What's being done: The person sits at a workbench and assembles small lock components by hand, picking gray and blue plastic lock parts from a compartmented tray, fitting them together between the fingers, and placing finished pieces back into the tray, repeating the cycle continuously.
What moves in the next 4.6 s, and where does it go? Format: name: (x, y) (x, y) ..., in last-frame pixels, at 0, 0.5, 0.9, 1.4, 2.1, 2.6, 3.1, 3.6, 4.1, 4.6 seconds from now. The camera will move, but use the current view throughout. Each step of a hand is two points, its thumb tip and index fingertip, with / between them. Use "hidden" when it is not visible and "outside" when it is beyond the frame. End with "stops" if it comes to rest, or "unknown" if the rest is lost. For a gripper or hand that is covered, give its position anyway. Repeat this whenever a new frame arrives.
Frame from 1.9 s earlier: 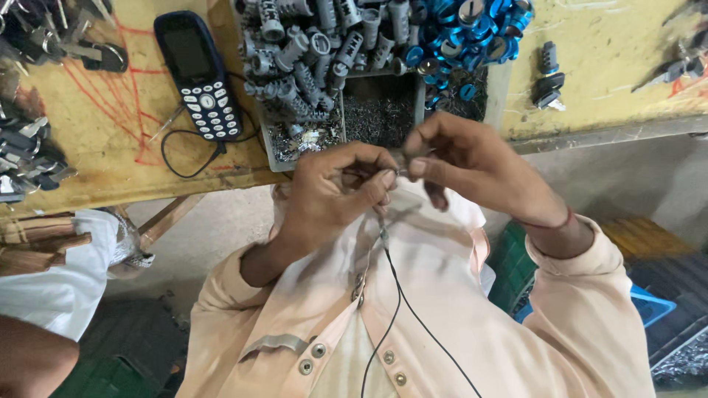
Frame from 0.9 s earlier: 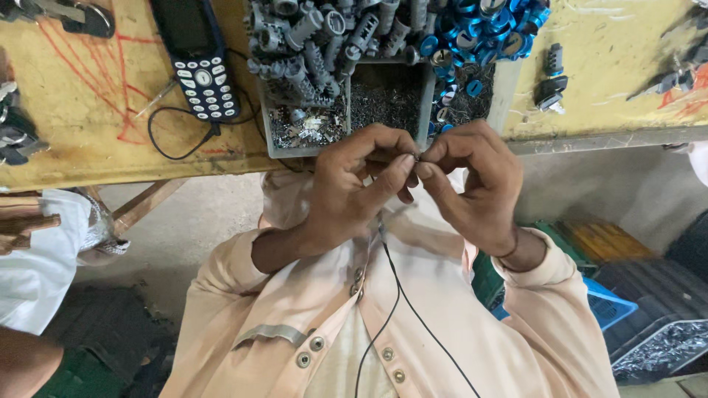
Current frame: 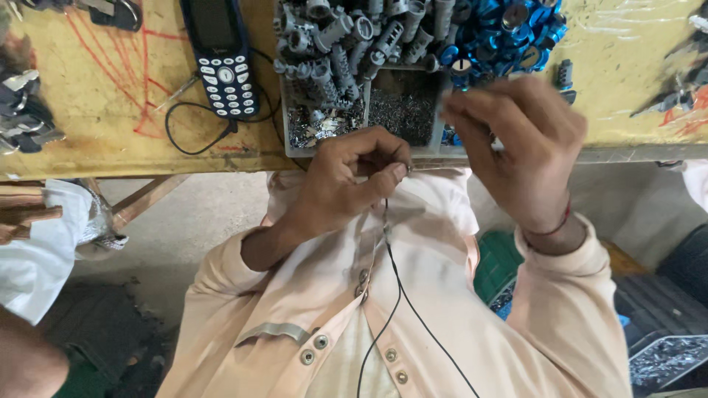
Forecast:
assembled lock cylinder with black keys: (565, 84) (565, 84) (565, 84) (565, 84) (565, 84) (565, 84) (563, 101) (425, 162) hidden hidden
gray lock cylinder: hidden (435, 149) (429, 161) (419, 161) (425, 173) (420, 185) (422, 181) hidden hidden hidden
blue lock cap: hidden hidden hidden hidden (490, 134) (425, 185) (433, 182) hidden hidden hidden
tiny metal lock insert: (407, 167) (420, 175) (416, 165) hidden hidden hidden hidden hidden hidden hidden
left hand: (401, 175)/(404, 172) (409, 179)/(416, 175) (409, 169)/(404, 164) (414, 175)/(405, 159) (416, 194)/(425, 178) (420, 201)/(432, 178) (430, 194)/(435, 164) (415, 190)/(421, 166) (372, 178)/(367, 167) (342, 132)/(339, 134)
right hand: (445, 125)/(456, 106) (436, 156)/(445, 118) (441, 157)/(428, 139) (434, 160)/(419, 142) (494, 140)/(492, 131) (430, 190)/(437, 160) (560, 127)/(590, 109) (442, 194)/(474, 183) (478, 134)/(504, 89) (405, 132)/(418, 123)

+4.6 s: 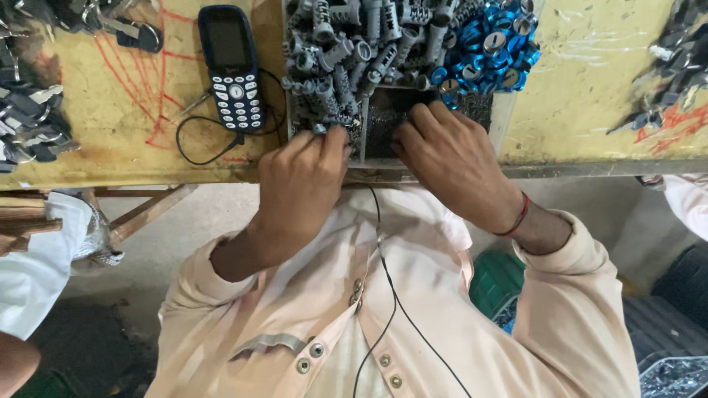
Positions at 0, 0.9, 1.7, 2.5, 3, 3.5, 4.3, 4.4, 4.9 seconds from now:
tiny metal lock insert: hidden (379, 167) (404, 162) (392, 168) (391, 172) (410, 183) stops
left hand: (340, 150)/(337, 152) (374, 175)/(370, 153) (392, 169)/(398, 152) (387, 172)/(388, 157) (388, 176)/(389, 167) (400, 184)/(402, 174) (400, 190)/(404, 179) stops
right hand: (399, 150)/(411, 142) (420, 153)/(415, 157) (418, 159)/(402, 166) (403, 174)/(409, 164) (471, 147)/(482, 141) (430, 181)/(440, 173) (415, 196)/(423, 186) (414, 195)/(423, 185) (414, 190)/(431, 176)

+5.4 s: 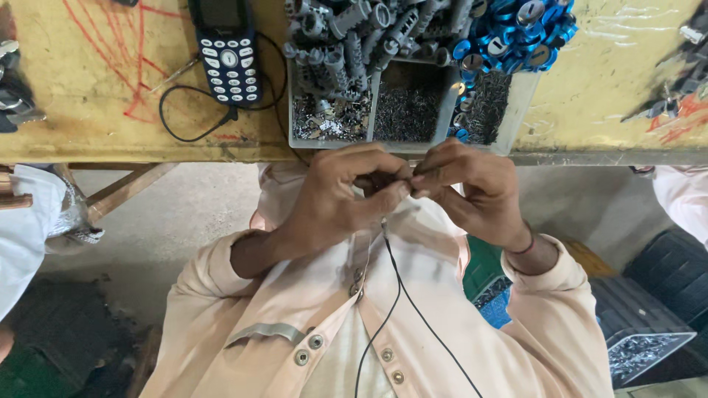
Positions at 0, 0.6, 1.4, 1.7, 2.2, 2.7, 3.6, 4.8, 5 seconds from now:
gray lock cylinder: hidden (440, 142) (422, 174) (425, 185) (410, 183) (415, 174) (411, 178) hidden hidden
tiny metal lock insert: (410, 185) (421, 169) (415, 177) hidden hidden hidden hidden hidden hidden
left hand: (400, 187)/(403, 176) (408, 173)/(416, 166) (410, 182)/(398, 181) (412, 189)/(399, 187) (411, 192)/(406, 174) (410, 183)/(408, 170) (402, 189)/(396, 179) (401, 176)/(418, 154) (411, 183)/(428, 159)
right hand: (417, 187)/(421, 179) (442, 144)/(453, 113) (444, 172)/(419, 158) (446, 186)/(430, 171) (429, 179)/(437, 150) (470, 122)/(480, 117) (425, 177)/(439, 171) (670, 97)/(672, 90) (671, 92)/(665, 88)

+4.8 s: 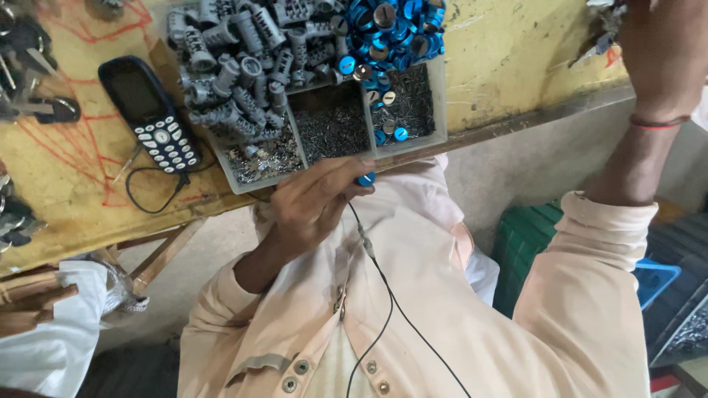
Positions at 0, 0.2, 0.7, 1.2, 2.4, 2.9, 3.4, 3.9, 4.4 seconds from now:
gray lock cylinder: hidden hidden hidden hidden (394, 182) (388, 180) (385, 176) (389, 158) (389, 156)
blue lock cap: (366, 178) (378, 180) (386, 180) hidden (406, 180) (401, 177) (403, 165) (395, 143) (403, 142)
pair of black-headed keys on a ring: hidden hidden hidden hidden (432, 171) (420, 172) (419, 151) (403, 117) (409, 114)
left hand: (363, 185)/(364, 162) (374, 189)/(373, 164) (382, 192)/(381, 164) (376, 210)/(377, 187) (391, 200)/(385, 166) (392, 199)/(384, 169) (390, 185)/(373, 164) (389, 176)/(367, 176) (389, 177)/(356, 167)
right hand: (639, 16)/(638, 8) (633, 12)/(625, 10) (495, 143)/(491, 149) (395, 198)/(368, 164) (420, 186)/(403, 136) (405, 190)/(399, 127) (398, 180)/(425, 158) (406, 166)/(411, 144) (396, 164)/(445, 128)

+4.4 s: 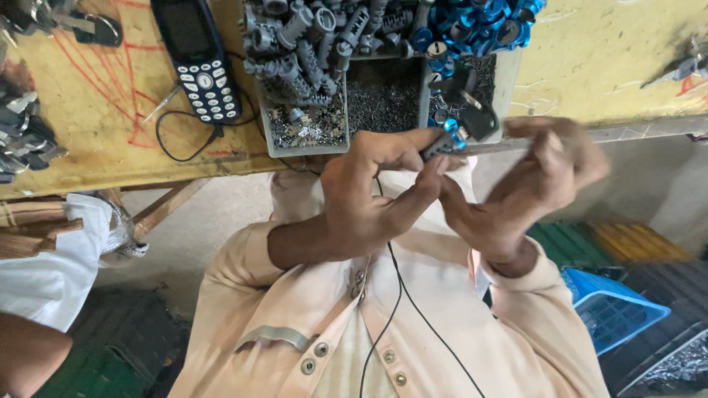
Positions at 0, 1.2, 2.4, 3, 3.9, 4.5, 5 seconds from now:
gray lock cylinder: (438, 147) (557, 29) stops
blue lock cap: (456, 135) (566, 40) stops
pair of black-headed keys on a ring: (469, 106) (570, 62) stops
tiny metal lock insert: hidden (309, 127) (405, 144) (403, 152) (401, 162) (409, 159) (412, 159)
left hand: (440, 169)/(408, 152) (325, 145)/(325, 135) (390, 148)/(399, 127) (390, 156)/(393, 139) (396, 167)/(396, 148) (403, 164)/(404, 151) (399, 165)/(407, 150)
right hand: (444, 157)/(517, 128) (392, 127)/(401, 117) (415, 143)/(426, 135) (417, 149)/(411, 140) (433, 141)/(436, 127) (460, 134)/(469, 128) (424, 166)/(432, 156)

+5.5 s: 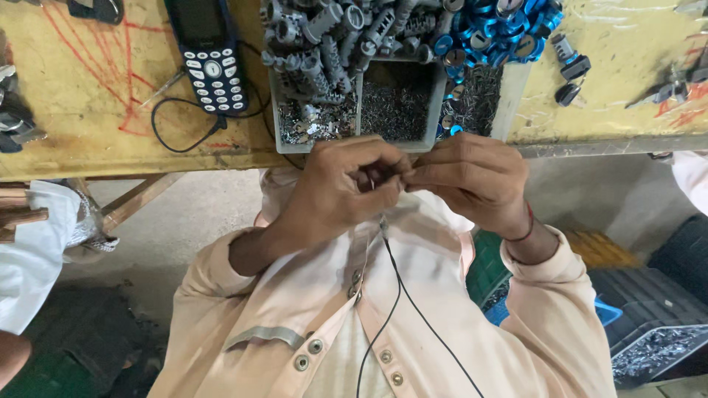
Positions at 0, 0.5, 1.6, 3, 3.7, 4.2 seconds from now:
blue lock cap: hidden hidden hidden hidden (450, 58) (456, 147)
tiny metal lock insert: (403, 179) (405, 161) (414, 164) hidden hidden hidden
left hand: (398, 181)/(403, 168) (395, 166)/(401, 157) (408, 169)/(400, 165) (401, 154)/(408, 141) (399, 159)/(405, 152) (402, 189)/(411, 164)

